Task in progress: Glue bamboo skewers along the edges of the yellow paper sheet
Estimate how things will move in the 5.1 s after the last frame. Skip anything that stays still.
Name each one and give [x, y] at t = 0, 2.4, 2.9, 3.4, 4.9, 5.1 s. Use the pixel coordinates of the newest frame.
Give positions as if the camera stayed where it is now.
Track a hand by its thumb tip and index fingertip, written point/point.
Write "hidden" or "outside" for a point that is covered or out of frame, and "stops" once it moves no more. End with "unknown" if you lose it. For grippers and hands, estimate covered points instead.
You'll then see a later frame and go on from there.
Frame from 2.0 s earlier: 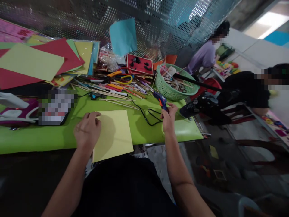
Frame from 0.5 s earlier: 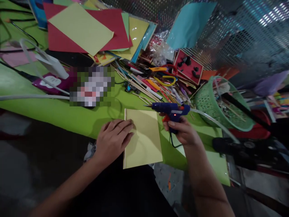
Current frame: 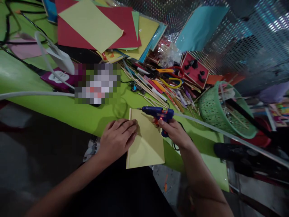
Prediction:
blue hot glue gun: [161, 115] hidden [156, 115] [157, 115] [153, 115] [153, 116]

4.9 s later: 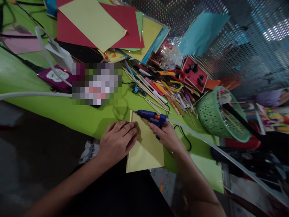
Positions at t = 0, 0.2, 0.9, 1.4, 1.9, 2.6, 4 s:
blue hot glue gun: [154, 118] [154, 118] [155, 120] [160, 119] [161, 119] [162, 120] [165, 120]
right hand: [148, 124]/[148, 126] [148, 124]/[146, 124] [149, 125]/[146, 124] [154, 124]/[151, 126] [154, 124]/[151, 121] [155, 124]/[152, 122] [158, 124]/[153, 120]

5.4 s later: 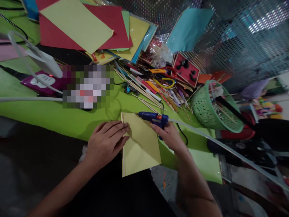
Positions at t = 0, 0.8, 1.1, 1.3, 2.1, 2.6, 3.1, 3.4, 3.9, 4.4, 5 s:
blue hot glue gun: [157, 119] [156, 119] [158, 119] [158, 119] [160, 120] [158, 120] [160, 120] [163, 119] [161, 120] [159, 120] [163, 119]
right hand: [150, 124]/[146, 118] [150, 125]/[147, 121] [151, 124]/[148, 120] [152, 124]/[149, 120] [153, 125]/[150, 121] [151, 125]/[149, 120] [154, 124]/[151, 122] [155, 124]/[152, 121] [154, 125]/[152, 122] [153, 125]/[150, 120] [156, 124]/[155, 125]

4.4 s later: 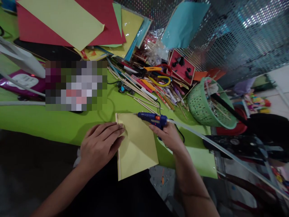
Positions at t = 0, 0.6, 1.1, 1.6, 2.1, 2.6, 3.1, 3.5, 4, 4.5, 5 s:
blue hot glue gun: [155, 119] [159, 119] [160, 119] [160, 119] [160, 119] [169, 119] [162, 119] [161, 119] [161, 119] [163, 119] [165, 119]
right hand: [149, 125]/[147, 120] [152, 125]/[151, 124] [154, 125]/[151, 123] [152, 125]/[151, 124] [153, 125]/[152, 124] [161, 124]/[158, 122] [155, 125]/[151, 121] [154, 125]/[151, 121] [154, 125]/[151, 123] [155, 124]/[152, 121] [159, 124]/[155, 119]

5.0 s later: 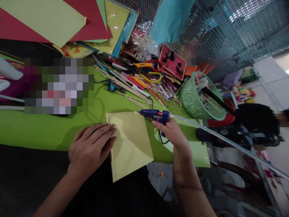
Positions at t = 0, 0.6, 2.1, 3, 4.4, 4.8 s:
blue hot glue gun: [158, 116] [158, 116] [159, 116] [162, 115] hidden [177, 117]
right hand: [152, 121]/[148, 116] [151, 121]/[149, 117] [152, 121]/[151, 121] [155, 120]/[155, 121] unknown

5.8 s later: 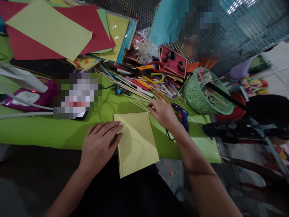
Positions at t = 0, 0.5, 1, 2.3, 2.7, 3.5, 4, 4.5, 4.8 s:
bamboo skewer: [144, 108] [132, 113] [130, 116] [134, 114] [133, 114] stops
left hand: [119, 133]/[123, 127] [119, 131]/[122, 126] [119, 131]/[122, 126] [121, 130]/[125, 115] [121, 129]/[126, 114] [122, 128]/[125, 114] [120, 128]/[121, 112] stops
right hand: [149, 108]/[148, 108] [143, 114]/[138, 114] [142, 115]/[136, 114] [155, 115]/[146, 113] [151, 118]/[141, 113] [149, 121]/[140, 113] [144, 121]/[135, 114] [138, 123]/[130, 115] [137, 123]/[130, 114]

